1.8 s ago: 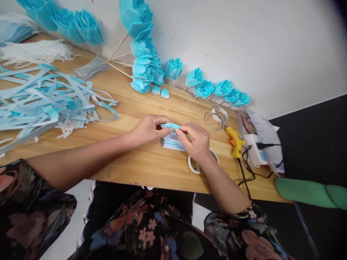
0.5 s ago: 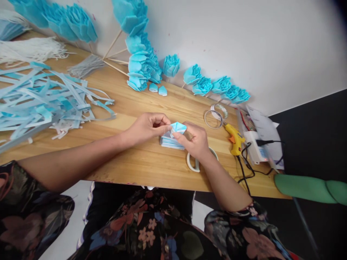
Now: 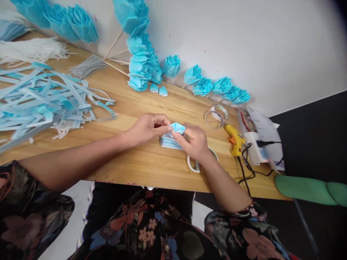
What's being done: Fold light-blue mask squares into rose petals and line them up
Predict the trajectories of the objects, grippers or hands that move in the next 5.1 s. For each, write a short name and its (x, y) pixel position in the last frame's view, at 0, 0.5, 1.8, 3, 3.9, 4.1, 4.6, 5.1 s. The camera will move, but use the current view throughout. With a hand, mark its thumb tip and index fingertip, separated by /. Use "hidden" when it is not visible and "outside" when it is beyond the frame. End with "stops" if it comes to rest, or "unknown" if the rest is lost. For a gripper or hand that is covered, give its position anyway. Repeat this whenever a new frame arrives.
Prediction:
light-blue folded mask petal: (177, 129) (176, 121) (173, 99) (170, 93) stops
light-blue mask square: hidden hidden hidden hidden (181, 119) (171, 113) (169, 114) (171, 117)
left hand: (175, 130)/(170, 132) (174, 122)/(166, 126) (170, 128)/(167, 132) (168, 121)/(165, 127) (170, 112)/(168, 124) (165, 100)/(175, 121) (169, 114)/(171, 113) (173, 118)/(175, 117)
right hand: (173, 133)/(180, 141) (175, 130)/(178, 129) (173, 103)/(173, 98) (178, 128)/(177, 131) (191, 119)/(188, 123) (183, 115)/(179, 119) (187, 119)/(182, 106) (177, 125)/(174, 125)

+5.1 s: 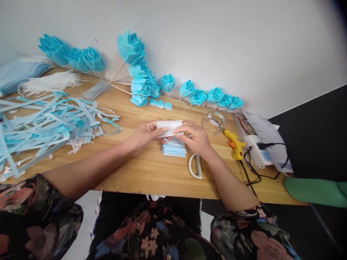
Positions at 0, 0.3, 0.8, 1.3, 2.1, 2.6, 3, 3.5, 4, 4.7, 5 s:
left hand: (171, 129)/(173, 127) (170, 131)/(173, 127) (172, 134)/(172, 123) (170, 136)/(172, 124) (167, 126)/(165, 134) (168, 128)/(165, 136) (170, 129)/(164, 137) (171, 133)/(165, 136) (169, 127)/(168, 125) (169, 130)/(164, 136) (169, 130)/(166, 138)
right hand: (175, 134)/(173, 134) (176, 131)/(175, 132) (176, 130)/(176, 127) (172, 135)/(171, 119) (178, 132)/(174, 114) (172, 135)/(167, 137) (171, 135)/(168, 135) (172, 132)/(173, 132) (171, 134)/(172, 118) (170, 133)/(173, 113) (171, 133)/(173, 115)

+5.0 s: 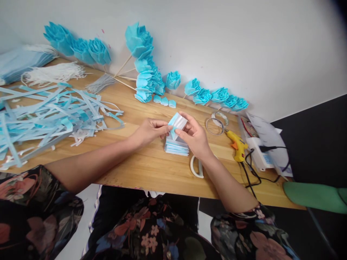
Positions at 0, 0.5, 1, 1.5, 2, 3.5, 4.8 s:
light-blue mask square: (177, 124) (177, 131) (175, 134) (174, 135) (173, 132) (176, 130) (176, 130)
right hand: (175, 130)/(178, 113) (175, 131)/(175, 127) (180, 131)/(175, 130) (181, 130)/(174, 129) (180, 129)/(176, 119) (177, 130)/(177, 116) (176, 131)/(175, 117)

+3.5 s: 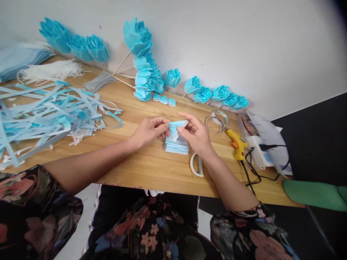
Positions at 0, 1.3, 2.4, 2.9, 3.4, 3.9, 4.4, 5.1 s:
light-blue mask square: (176, 129) (175, 129) (175, 129) (172, 122) (172, 121) (173, 122) (174, 129) (173, 133)
left hand: (172, 125)/(170, 129) (175, 128)/(171, 133) (175, 131)/(170, 136) (173, 122)/(166, 131) (175, 125)/(167, 132) (177, 129)/(168, 135) (178, 135)/(167, 141) (179, 134)/(169, 139)
right hand: (177, 128)/(177, 115) (176, 129)/(175, 116) (175, 131)/(172, 116) (174, 132)/(171, 126) (175, 128)/(174, 129) (176, 128)/(175, 115) (173, 132)/(172, 127) (179, 130)/(170, 130)

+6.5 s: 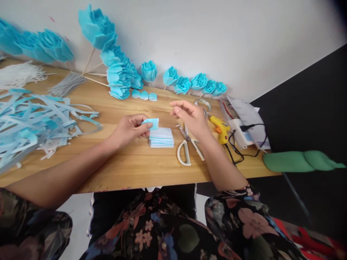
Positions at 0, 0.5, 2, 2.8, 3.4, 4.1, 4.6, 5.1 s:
light-blue mask square: (151, 123) (152, 123) (154, 129) (153, 126) (153, 130) (151, 119) (151, 120) (156, 126)
left hand: (155, 125)/(149, 130) (156, 124)/(149, 130) (157, 130)/(152, 134) (155, 127)/(151, 132) (159, 133)/(155, 137) (154, 122)/(147, 128) (155, 122)/(148, 129) (157, 128)/(151, 138)
right hand: (174, 109)/(169, 106) (186, 129)/(183, 128) (162, 130)/(156, 130) (161, 133)/(156, 129) (160, 129)/(156, 117) (184, 125)/(184, 127) (186, 124)/(185, 127) (170, 127)/(165, 126)

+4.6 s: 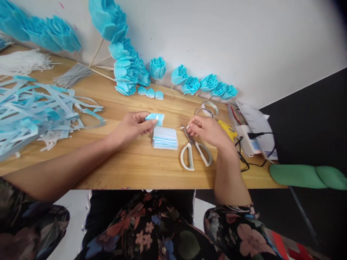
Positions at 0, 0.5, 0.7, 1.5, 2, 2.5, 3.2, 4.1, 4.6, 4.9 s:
light-blue mask square: (156, 119) (161, 126) (162, 128) (160, 128) (160, 131) (163, 124) (164, 127) (160, 123) (162, 123) (162, 127)
left hand: (160, 122)/(152, 129) (162, 128)/(155, 138) (164, 130)/(155, 140) (163, 128)/(156, 138) (163, 130)/(156, 138) unknown
right hand: (192, 126)/(190, 129) (176, 129)/(170, 127) (175, 129)/(169, 127) (167, 133)/(161, 133) (170, 129)/(167, 118) (165, 131)/(164, 115) (166, 129)/(164, 117) (185, 127)/(183, 129) (191, 116)/(189, 118) (173, 119)/(171, 119)

